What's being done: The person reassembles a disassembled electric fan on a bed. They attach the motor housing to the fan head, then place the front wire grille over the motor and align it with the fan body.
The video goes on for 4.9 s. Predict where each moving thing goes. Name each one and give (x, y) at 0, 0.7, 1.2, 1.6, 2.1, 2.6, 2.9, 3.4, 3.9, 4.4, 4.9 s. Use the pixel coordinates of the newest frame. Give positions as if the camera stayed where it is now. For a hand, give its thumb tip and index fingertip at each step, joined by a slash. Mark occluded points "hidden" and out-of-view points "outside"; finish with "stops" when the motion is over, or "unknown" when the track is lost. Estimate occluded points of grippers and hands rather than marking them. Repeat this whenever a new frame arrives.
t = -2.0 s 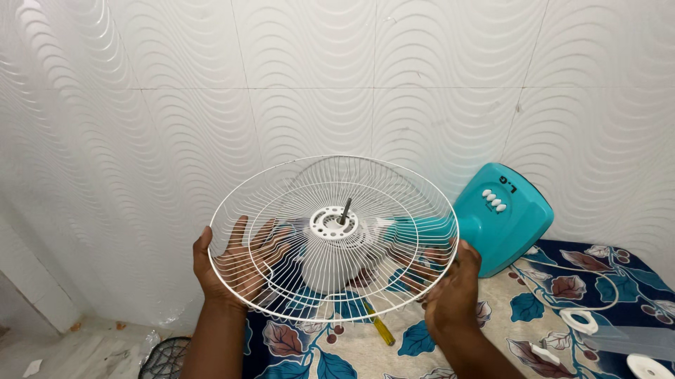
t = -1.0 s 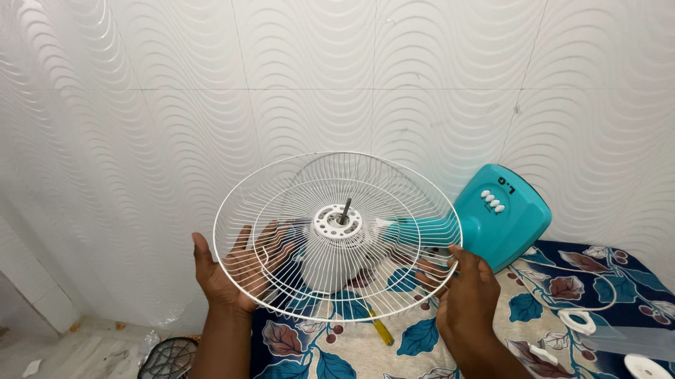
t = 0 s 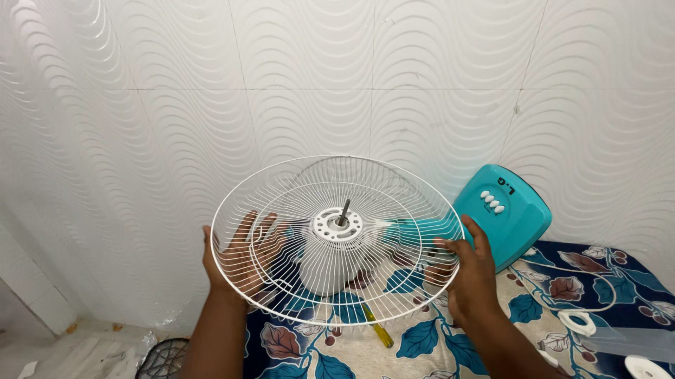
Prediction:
white wire fan grille: (337, 236) (332, 237) (324, 240) (328, 235) (324, 238) (322, 237) (323, 238) (322, 236) (322, 239) (321, 232) (320, 239)
teal fan body with white motor: (438, 233) (435, 231) (429, 229) (432, 229) (426, 235) stops
left hand: (207, 224)/(259, 213) (287, 238)/(318, 236) (295, 241)/(322, 240) (295, 245)/(319, 244) (294, 246)/(317, 245) (295, 247)/(316, 246) (295, 247)/(315, 246) (298, 248)/(316, 246) stops
right hand: (452, 240)/(463, 217) (444, 257)/(449, 237) (430, 265)/(444, 251) (417, 267)/(438, 255) (412, 274)/(433, 262) (409, 268)/(428, 255) (408, 270)/(416, 253) (412, 271)/(421, 267) (412, 278)/(422, 274) (410, 273)/(419, 270) (411, 279)/(419, 276)

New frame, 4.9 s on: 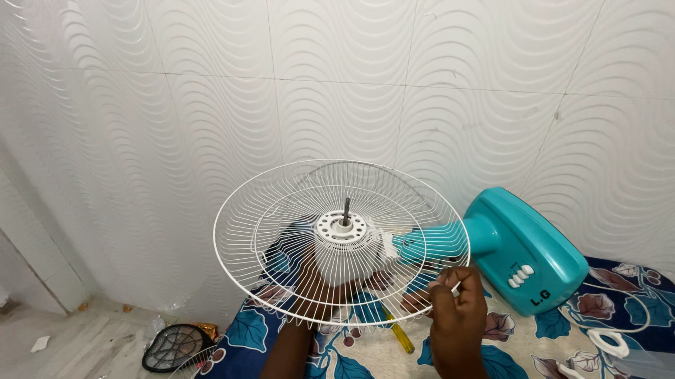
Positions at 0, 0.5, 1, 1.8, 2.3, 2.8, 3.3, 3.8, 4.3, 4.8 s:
left hand: (318, 247)/(331, 245) (320, 248)/(332, 246) (321, 248)/(331, 245) (323, 248)/(332, 245) (322, 248)/(329, 243) (321, 247)/(327, 242) (320, 246)/(325, 241) (317, 248)/(320, 242) (204, 230)/(199, 224) (340, 256)/(324, 224)
right hand: (435, 285)/(444, 283) (444, 282)/(451, 277) (446, 280)/(449, 267) (452, 275)/(454, 239) (448, 269)/(454, 246) (428, 264)/(446, 245) (427, 256)/(453, 259) (370, 287)/(366, 243) stops

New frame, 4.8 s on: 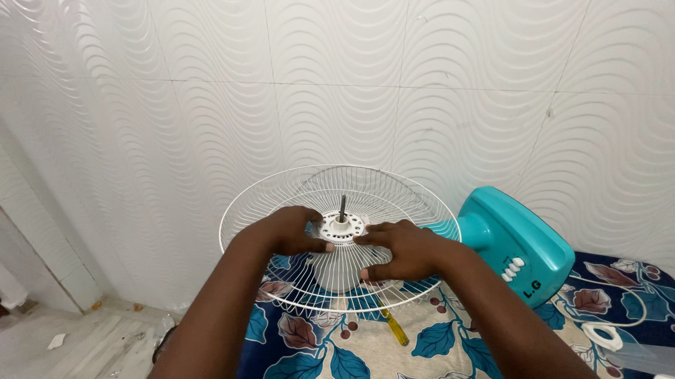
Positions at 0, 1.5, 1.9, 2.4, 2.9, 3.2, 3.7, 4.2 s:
white wire fan grille: (341, 237) (326, 232) stops
white plastic ring nut: (602, 335) hidden (607, 331) (591, 328) (572, 330) (566, 331) (559, 321) (445, 223)
left hand: (332, 252)/(318, 221) (509, 233)/(497, 219) (561, 316)/(554, 306) (565, 336)/(556, 316) (556, 340)/(561, 319) (554, 336)/(554, 316) (525, 333)/(520, 314) (430, 218)/(423, 213)
right hand: (361, 279)/(358, 240) (576, 322)/(586, 328) (591, 330)/(624, 322) (586, 337)/(600, 321) (570, 350)/(570, 337) (563, 350)/(572, 340) (549, 337)/(554, 338) (428, 242)/(441, 220)

